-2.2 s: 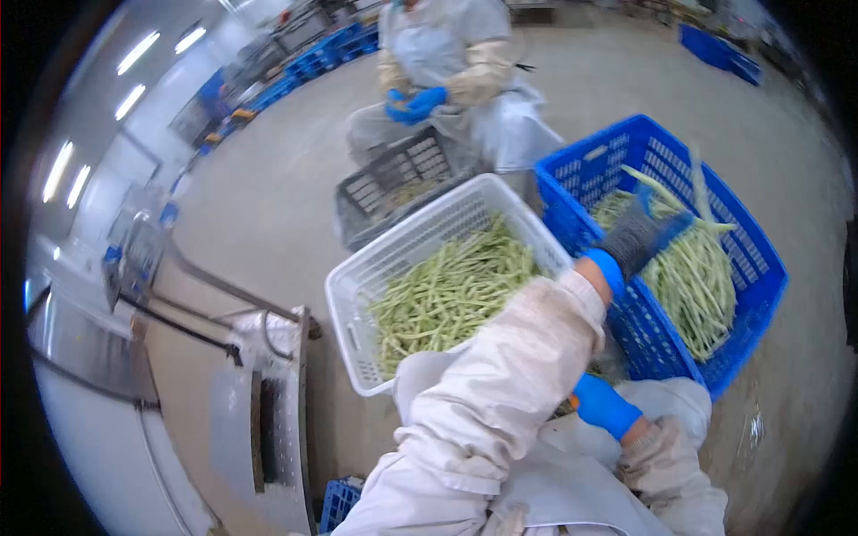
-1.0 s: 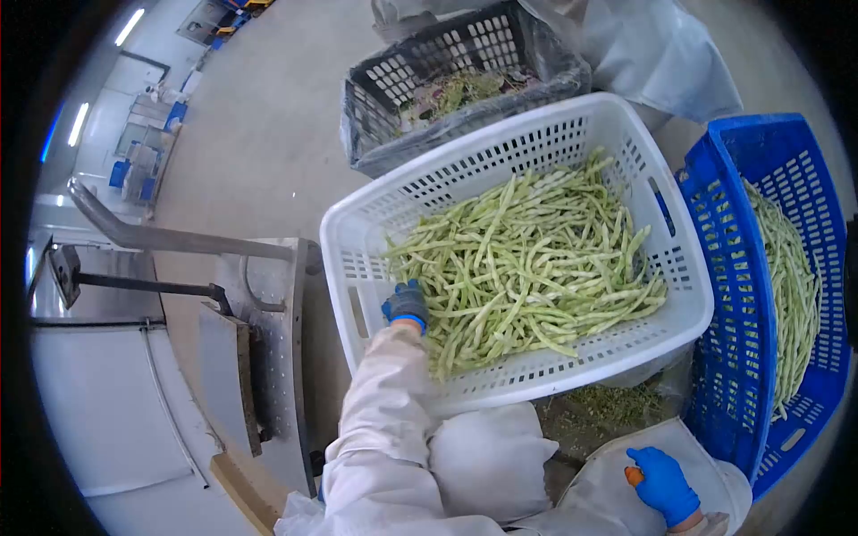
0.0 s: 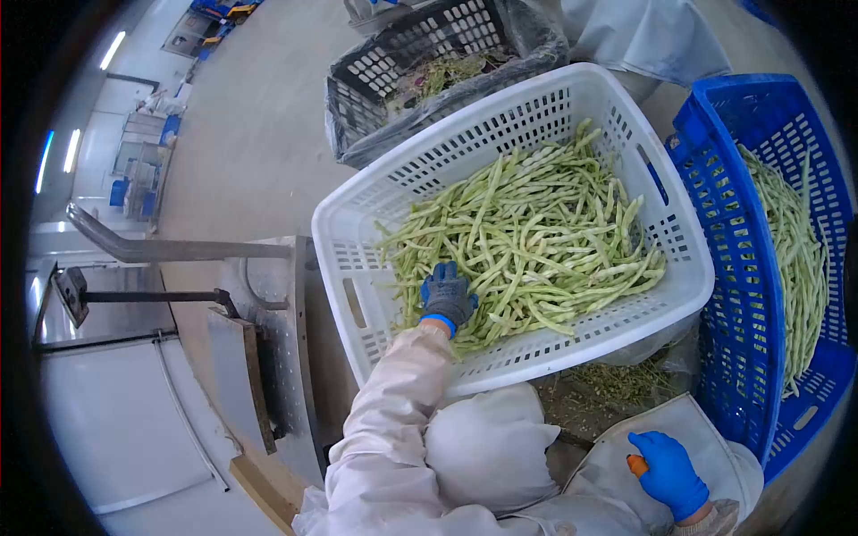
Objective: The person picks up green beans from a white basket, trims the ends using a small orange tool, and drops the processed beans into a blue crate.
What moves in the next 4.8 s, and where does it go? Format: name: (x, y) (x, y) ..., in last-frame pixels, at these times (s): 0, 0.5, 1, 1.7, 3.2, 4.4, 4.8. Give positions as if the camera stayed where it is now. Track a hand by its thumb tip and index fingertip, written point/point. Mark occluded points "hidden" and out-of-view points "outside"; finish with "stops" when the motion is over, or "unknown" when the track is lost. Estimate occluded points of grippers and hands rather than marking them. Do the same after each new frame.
small orange trimming tool: (637, 465) (638, 464) (637, 462) (638, 465) hidden outside outside
bunch of green beans: hidden hidden hidden (449, 313) (574, 529) outside outside
left hand: (474, 300)/(466, 280) (452, 309)/(437, 295) (481, 319)/(441, 281) (465, 316)/(444, 288) (579, 507)/(620, 456) outside outside
right hand: (631, 463)/(635, 440) (634, 461)/(637, 439) (632, 461)/(635, 439) (635, 463)/(638, 438) outside outside outside

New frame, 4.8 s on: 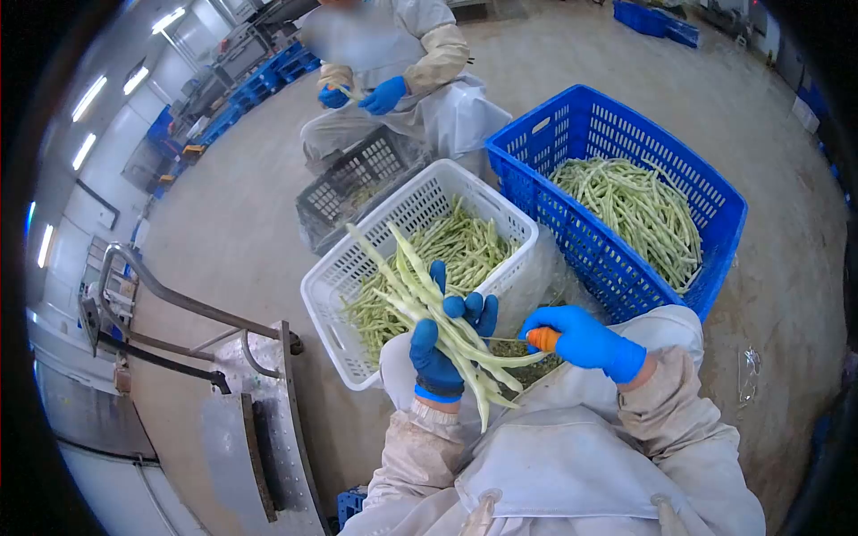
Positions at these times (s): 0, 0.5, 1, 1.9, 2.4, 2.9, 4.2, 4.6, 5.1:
small orange trimming tool: (540, 339) (576, 322) (540, 363) (578, 317) (601, 298) (590, 313) (637, 342) (566, 309) (561, 324)
bunch of green beans: (440, 322) (469, 313) (490, 319) (520, 317) (536, 326) (525, 332) (454, 305) (472, 308) (460, 287)
left hand: (427, 321)/(440, 272) (445, 288)/(452, 270) (500, 319)/(488, 286) (538, 348)/(530, 288) (550, 359)/(546, 301) (540, 356)/(544, 303) (439, 282)/(448, 271) (458, 285)/(466, 274) (463, 276)/(457, 261)
right hand: (532, 333)/(526, 327) (565, 319)/(561, 305) (538, 350)/(525, 327) (569, 317)/(560, 314) (599, 288)/(578, 264) (584, 313)/(574, 304) (632, 334)/(621, 311) (564, 306)/(552, 294) (560, 297)/(562, 261)

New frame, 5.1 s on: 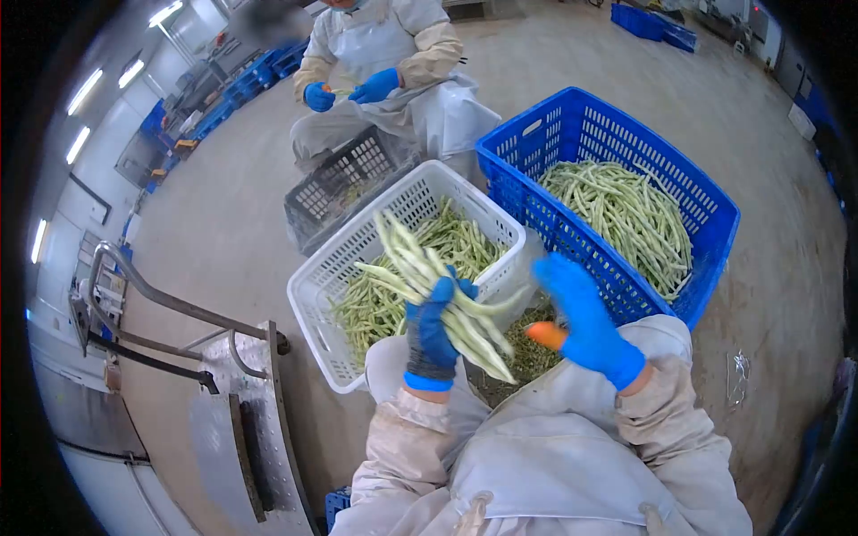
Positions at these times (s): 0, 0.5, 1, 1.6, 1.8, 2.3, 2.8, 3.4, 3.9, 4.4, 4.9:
small orange trimming tool: (544, 335) (593, 311) (546, 365) (530, 362) (612, 293) (626, 279) (635, 269) (580, 293) (580, 301) (591, 276) (608, 254)
bunch of green beans: (442, 295) (452, 305) (454, 304) (466, 299) (444, 300) (505, 314) (523, 321) (507, 324) (490, 320) (504, 324) (504, 327)
single green bean: hidden hidden hidden (483, 298) (561, 233) hidden hidden hidden hidden hidden hidden
left hand: (445, 285)/(440, 268) (445, 286)/(450, 274) (464, 293)/(466, 280) (483, 301)/(486, 287) (467, 304)/(469, 292) (519, 346)/(511, 298) (535, 347)/(533, 304) (510, 351)/(507, 304) (507, 338)/(500, 298) (512, 353)/(519, 310) (512, 361)/(518, 316)
right hand: (544, 307)/(547, 271) (586, 309)/(583, 280) (552, 363)/(546, 358) (519, 368)/(510, 339) (608, 288)/(605, 262) (547, 316)/(527, 299) (627, 272)/(625, 258) (577, 292)/(557, 273) (572, 297)/(558, 287) (586, 268)/(575, 245) (604, 251)/(599, 241)

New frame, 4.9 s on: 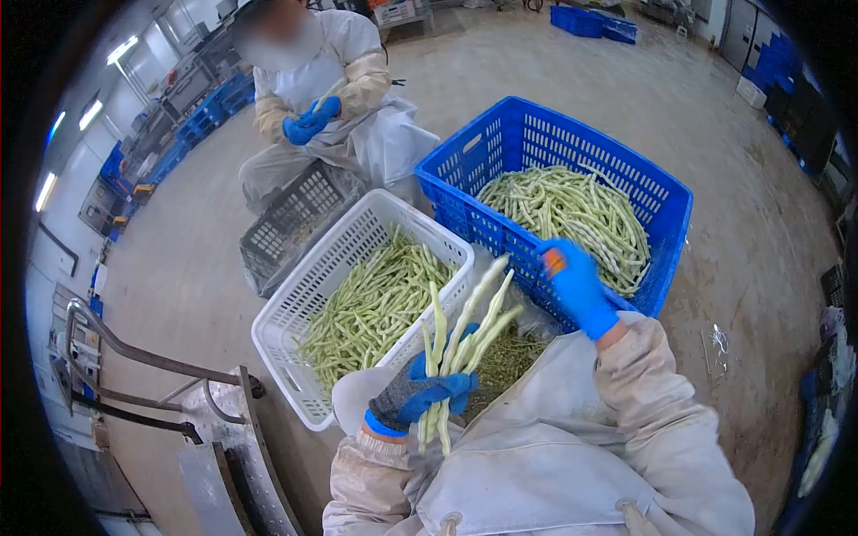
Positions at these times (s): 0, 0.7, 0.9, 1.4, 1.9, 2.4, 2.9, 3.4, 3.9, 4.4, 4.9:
small orange trimming tool: (554, 263) (541, 287) (595, 232) (576, 242) (558, 251) (544, 265) (526, 283) (494, 348) (504, 364) (481, 375) (500, 358)
bunch of green beans: (453, 352) (449, 359) (444, 363) (449, 366) (446, 358) (446, 364) (438, 337) (408, 321) (386, 314) (406, 327) (390, 330)
left hand: (463, 386)/(466, 339) (459, 384)/(465, 341) (457, 381)/(464, 339) (467, 387)/(471, 350) (463, 370)/(465, 346) (469, 369)/(468, 334) (451, 338)/(453, 305) (402, 306)/(420, 298) (394, 305)/(371, 287) (391, 312)/(404, 305) (383, 313)/(393, 306)
right hand: (549, 261)/(542, 251) (534, 277)/(521, 269) (579, 237)/(572, 224) (500, 304)/(470, 301) (552, 248)/(543, 235) (491, 319)/(463, 312) (518, 277)/(509, 253) (485, 346)/(476, 338) (497, 361)/(485, 350) (472, 369)/(458, 332) (497, 355)/(484, 337)

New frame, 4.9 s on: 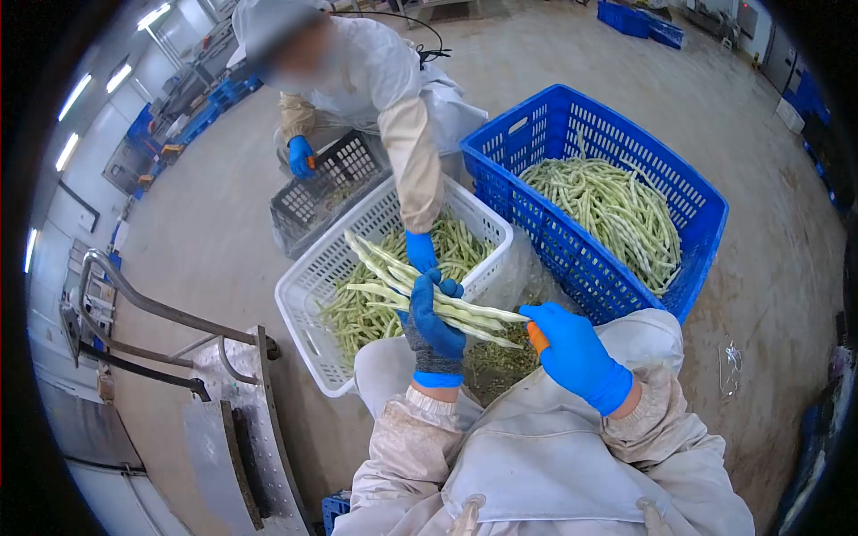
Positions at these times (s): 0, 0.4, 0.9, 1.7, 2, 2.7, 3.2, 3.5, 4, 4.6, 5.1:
small orange trimming tool: (538, 338) (567, 310) (595, 280) (654, 222) (511, 342) (515, 342) (559, 315) (581, 300) (569, 303) (505, 251) (545, 330)
bunch of green beans: (429, 297) (455, 292) (452, 288) (443, 293) (445, 291) (428, 283) (470, 301) (435, 290) (456, 292) (512, 326) (460, 309)
left hand: (423, 279)/(433, 274) (468, 288)/(456, 275) (461, 288)/(465, 274) (445, 290)/(451, 273) (446, 289)/(440, 254) (461, 293)/(451, 278) (482, 308)/(463, 283) (461, 297)/(464, 292) (470, 300)/(485, 295) (518, 319)/(535, 297) (466, 297)/(458, 274)
right hand: (535, 334)/(525, 314) (541, 352)/(532, 346) (586, 274)/(579, 258) (647, 216)/(644, 195) (504, 342)/(495, 329) (508, 340)/(504, 336) (533, 311)/(532, 314) (576, 293)/(569, 272) (570, 297)/(556, 276) (493, 250)/(489, 241) (539, 331)/(526, 319)

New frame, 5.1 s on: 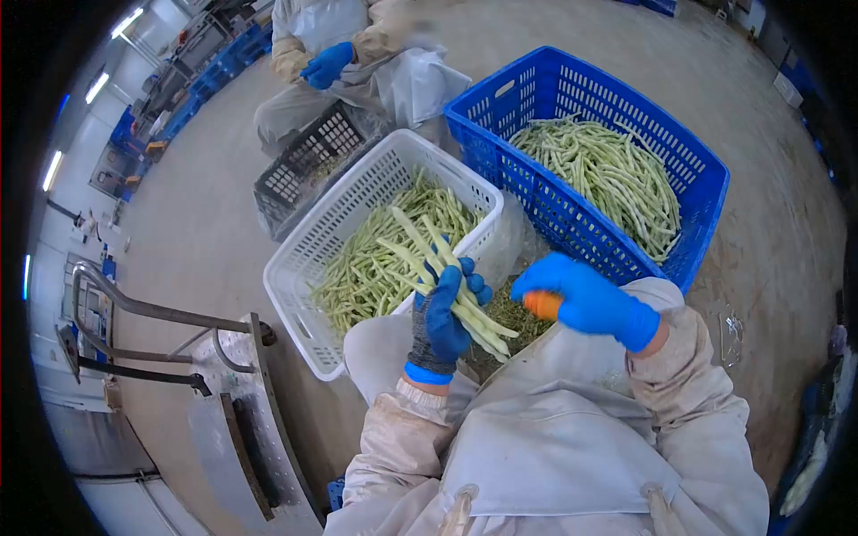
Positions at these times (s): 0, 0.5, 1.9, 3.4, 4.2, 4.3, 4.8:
small orange trimming tool: (540, 304) (514, 337) (503, 339) (496, 297) (532, 252) (608, 211) (658, 203)
bunch of green beans: (448, 284) (431, 277) (416, 295) (446, 316) (482, 306) (471, 315) (417, 286)
left hand: (452, 272)/(444, 246) (444, 272)/(424, 241) (394, 273)/(411, 252) (435, 317)/(473, 279) (476, 303)/(510, 264) (473, 317)/(500, 267) (391, 256)/(400, 234)
right hand: (534, 306)/(519, 293) (509, 339)/(498, 334) (508, 332)/(495, 320) (484, 294)/(463, 271) (535, 250)/(528, 240) (603, 204)/(601, 197) (655, 200)/(653, 192)

